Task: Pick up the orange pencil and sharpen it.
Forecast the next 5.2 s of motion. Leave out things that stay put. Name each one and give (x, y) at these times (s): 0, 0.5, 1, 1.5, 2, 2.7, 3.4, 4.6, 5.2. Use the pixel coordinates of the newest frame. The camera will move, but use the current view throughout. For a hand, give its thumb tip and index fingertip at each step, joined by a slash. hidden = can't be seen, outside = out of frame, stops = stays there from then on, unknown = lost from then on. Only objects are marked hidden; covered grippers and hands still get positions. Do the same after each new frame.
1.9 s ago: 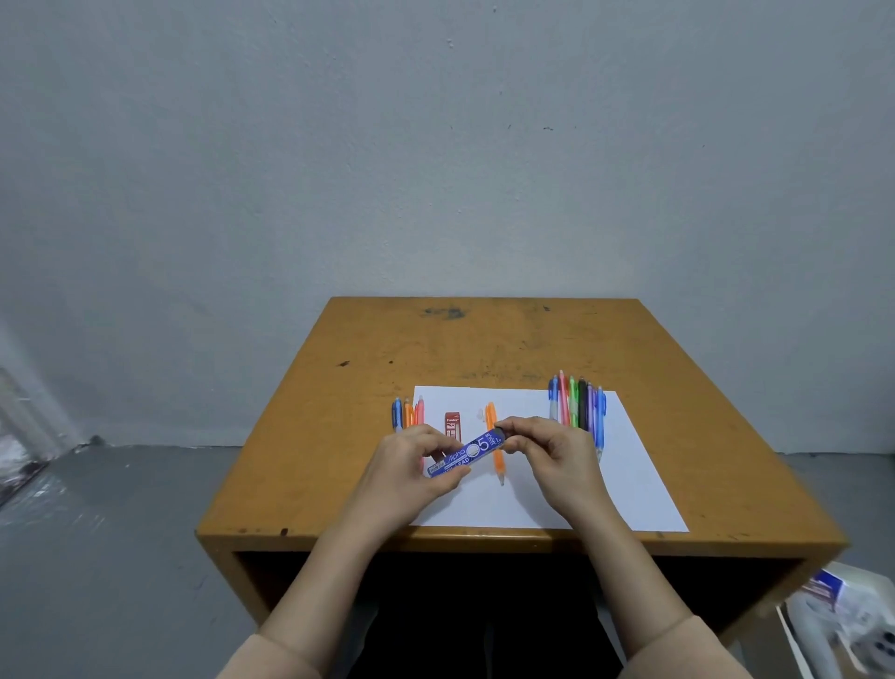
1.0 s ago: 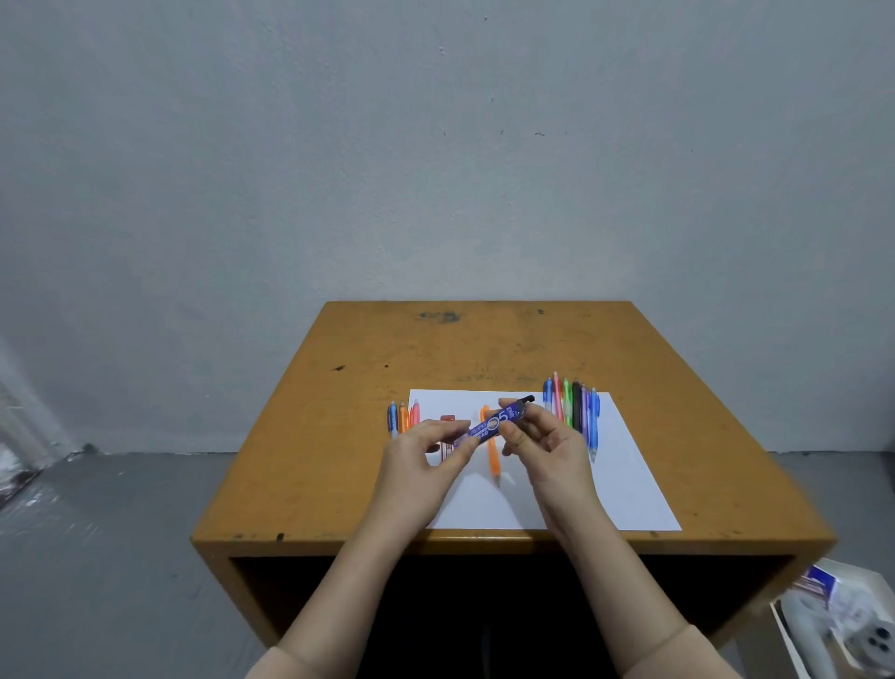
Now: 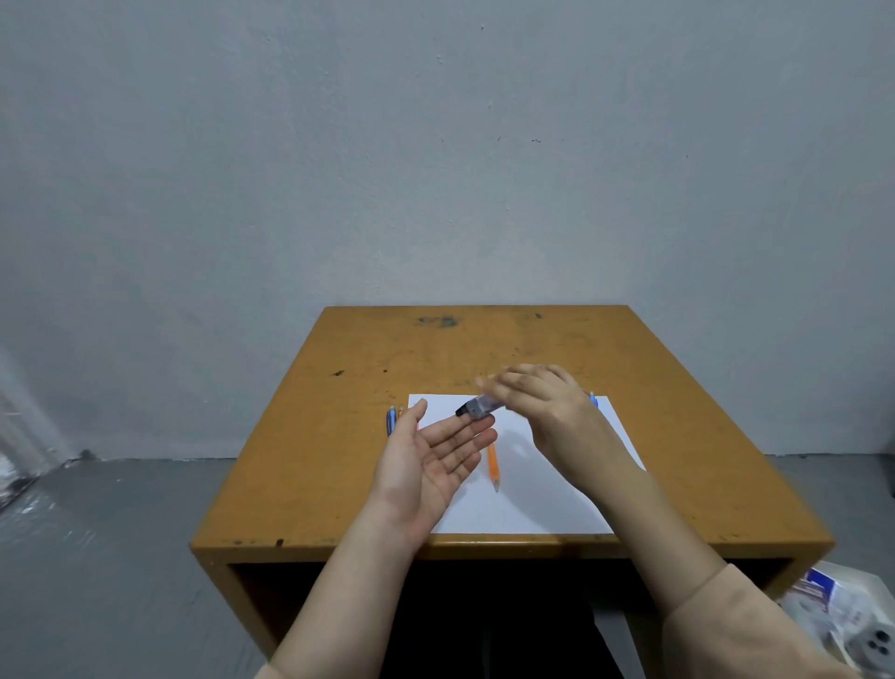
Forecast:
blue pencil lead case: (484, 405) (489, 404) (491, 403) (491, 409) (491, 408) (485, 411) (490, 407) (504, 403) (519, 401)
left hand: (429, 401)/(483, 417) (440, 402)/(490, 420) (444, 405)/(488, 418) (449, 408)/(494, 419) (448, 410)/(494, 421) (461, 419)/(493, 422) (482, 425)/(484, 433) (476, 424)/(478, 419) (424, 441)/(425, 434)
right hand: (531, 399)/(483, 367) (529, 393)/(488, 373) (537, 390)/(491, 365) (533, 393)/(492, 380) (541, 393)/(490, 371) (537, 396)/(490, 389) (532, 396)/(491, 387) (542, 398)/(501, 382) (559, 412)/(525, 386)

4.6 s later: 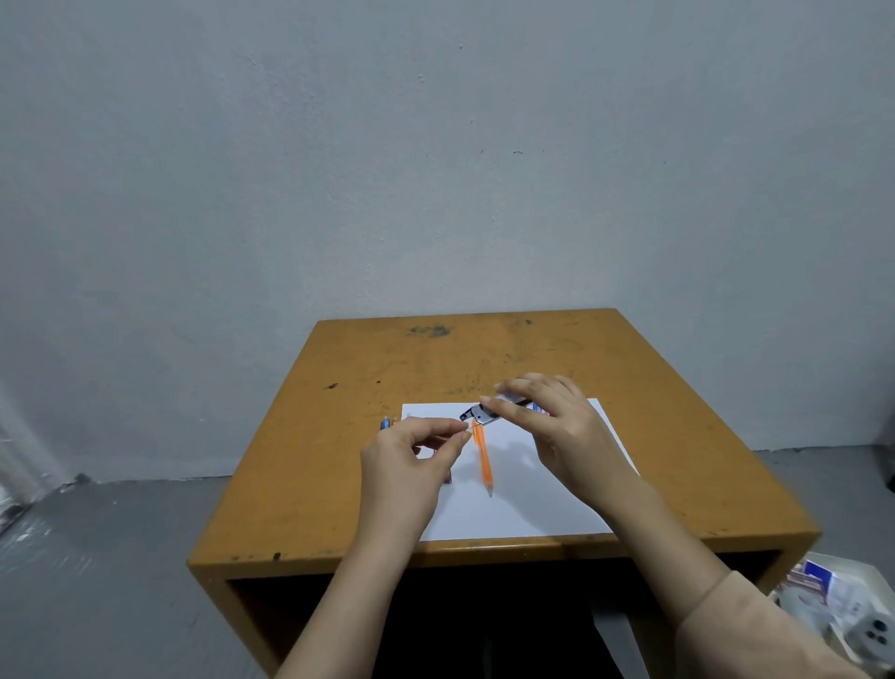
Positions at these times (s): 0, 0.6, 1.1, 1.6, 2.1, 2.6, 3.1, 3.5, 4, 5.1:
blue pencil lead case: (492, 409) (508, 406) (513, 413) (494, 407) (492, 422) (481, 420) (464, 432) (455, 440) (458, 452) (454, 453)
thin pencil lead: hidden (441, 438) (423, 446) (421, 450) (421, 450) (416, 448) (410, 442) stops
left hand: (465, 430)/(467, 425) (416, 449)/(416, 442) (402, 458)/(403, 448) (400, 464)/(400, 451) (396, 464)/(396, 451) (395, 464)/(393, 451) (387, 461)/(384, 447) stops
right hand: (529, 402)/(488, 388) (547, 416)/(514, 391) (498, 427)/(502, 369) (485, 423)/(489, 370) (478, 427)/(481, 387) (480, 415)/(479, 376) (464, 430)/(459, 388) (453, 437)/(447, 396) (449, 444)/(447, 415) (472, 419)/(474, 398)

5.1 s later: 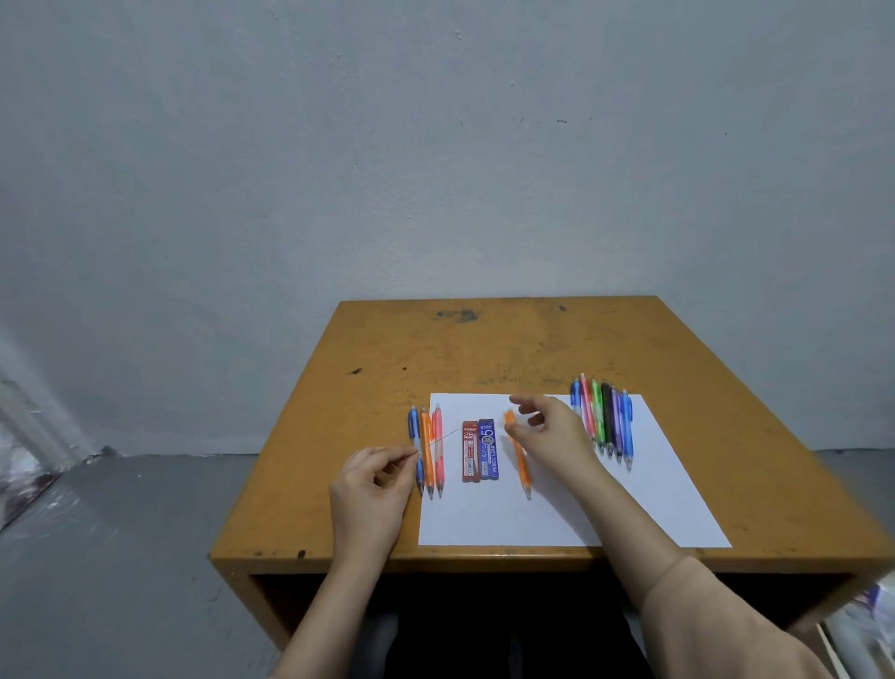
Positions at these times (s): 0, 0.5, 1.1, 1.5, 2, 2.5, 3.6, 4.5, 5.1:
orange mechanical pencil: (519, 454) (519, 440) (528, 441) (534, 434) (530, 440) (548, 457) (544, 465) stops
thin pencil lead: (442, 438) (446, 443) (448, 443) (447, 443) (453, 448) (456, 456) (460, 459) (459, 464) (461, 468)
left hand: (418, 458)/(416, 445) (423, 460)/(420, 447) (424, 462)/(422, 447) (423, 460)/(421, 448) (427, 465)/(427, 452) (430, 470)/(437, 456) (434, 473)/(440, 458) (437, 473)/(443, 460) (442, 477)/(448, 462)
right hand: (508, 414)/(510, 391) (515, 429)/(517, 421) (521, 431)/(530, 431) (518, 417)/(521, 401) (503, 415)/(499, 407) (510, 441)/(489, 433) (494, 452)/(480, 446) (492, 458)/(476, 449) (485, 465)/(482, 449)

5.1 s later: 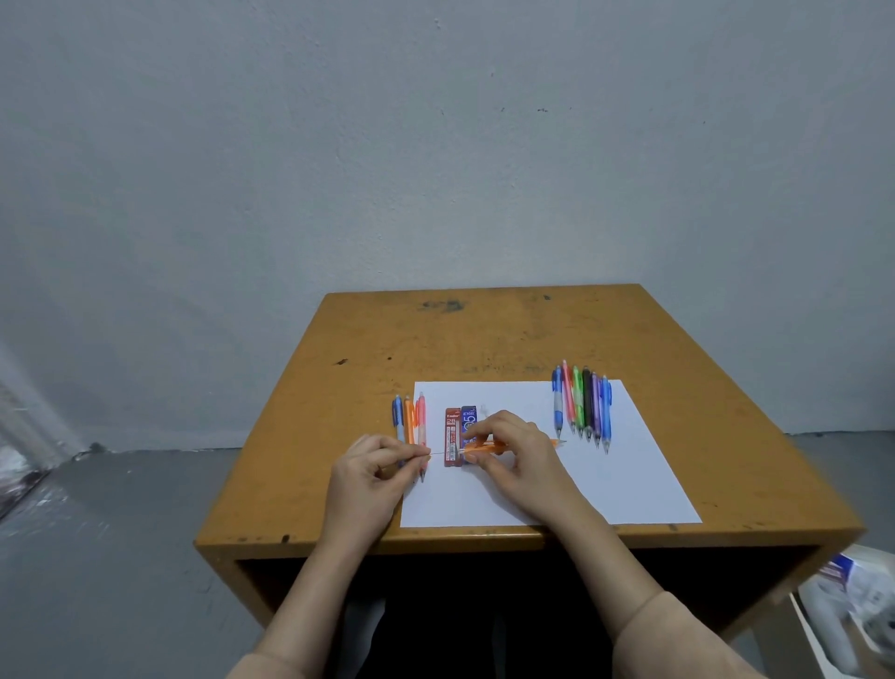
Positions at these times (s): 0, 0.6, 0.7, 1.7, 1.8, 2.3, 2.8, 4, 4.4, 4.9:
orange mechanical pencil: (508, 447) (506, 439) (508, 436) (493, 397) (482, 401) (445, 408) (434, 411) (439, 418) stops
left hand: (424, 462)/(429, 447) (455, 450)/(450, 417) (462, 452)/(452, 409) (469, 441)/(460, 401) (476, 438)/(462, 398) (444, 429)/(438, 410) (425, 431)/(420, 414) (424, 440)/(420, 425) (427, 439)/(423, 424) (427, 433)/(422, 424)
right hand: (466, 449)/(462, 434) (482, 438)/(468, 421) (485, 437)/(471, 416) (484, 380)/(488, 351) (480, 379)/(487, 351) (487, 380)/(495, 355) (503, 400)/(496, 384) (494, 393)/(490, 391) (493, 389)/(486, 385) (491, 390)/(483, 387)

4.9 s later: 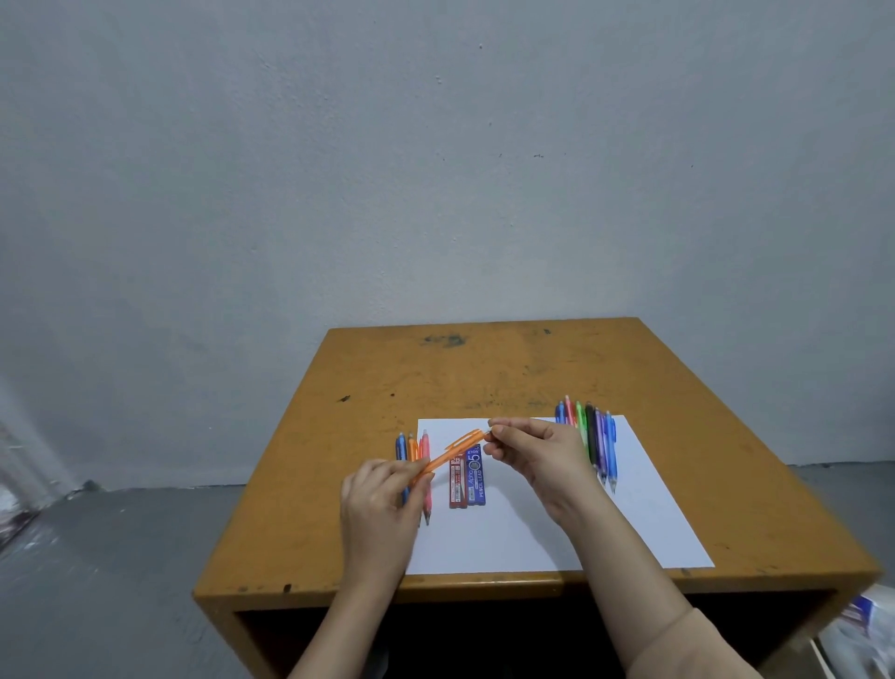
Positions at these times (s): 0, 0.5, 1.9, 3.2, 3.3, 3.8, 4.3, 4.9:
orange mechanical pencil: (445, 458) (447, 459) (443, 456) (450, 460) (450, 459) (451, 461) (450, 456) (472, 444)
small clear pencil cap: hidden hidden (487, 444) (494, 438) (492, 437) (494, 432) (492, 429) (509, 397)
left hand: (432, 474)/(427, 464) (439, 472)/(430, 466) (434, 483)/(426, 465) (434, 485)/(428, 468) (435, 484)/(430, 468) (434, 483)/(430, 468) (437, 473)/(427, 465) (468, 468)/(459, 453)
right hand: (496, 430)/(488, 427) (501, 445)/(495, 424) (495, 444)/(481, 432) (502, 429)/(498, 415) (499, 432)/(495, 416) (496, 431)/(494, 418) (491, 434)/(487, 420) (500, 408)/(482, 404)

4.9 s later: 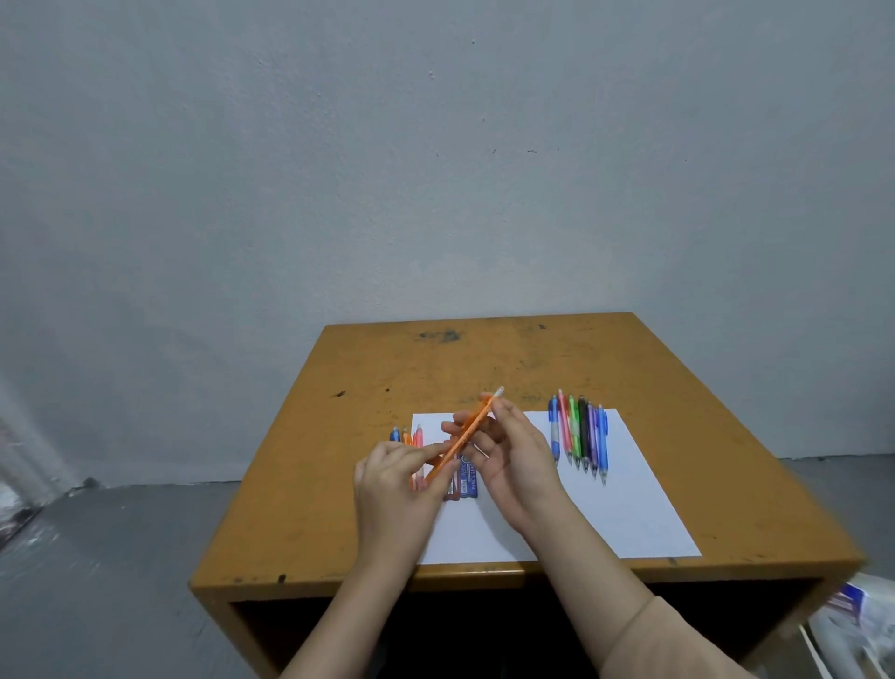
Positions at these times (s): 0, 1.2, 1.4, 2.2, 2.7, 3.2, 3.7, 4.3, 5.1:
orange mechanical pencil: (463, 437) (512, 428) (512, 428) (515, 425) (512, 416) (510, 418) (497, 409) (531, 399) (549, 428)
small clear pencil cap: (499, 391) (566, 396) (564, 396) (569, 393) (565, 387) (561, 380) (520, 359) (536, 356) hidden
left hand: (459, 461)/(450, 445) (418, 416)/(475, 463) (418, 416)/(476, 461) (451, 428)/(478, 454) (476, 447)/(474, 433) (477, 452)/(473, 435) (464, 453)/(462, 442) (385, 458)/(369, 435) (389, 457)/(370, 437)
right hand: (491, 401)/(473, 398) (564, 384)/(555, 411) (564, 387)/(556, 412) (571, 382)/(555, 406) (563, 364)/(529, 364) (517, 381)/(540, 354) (503, 376)/(523, 354) (527, 373)/(533, 352) (542, 399)/(546, 384)

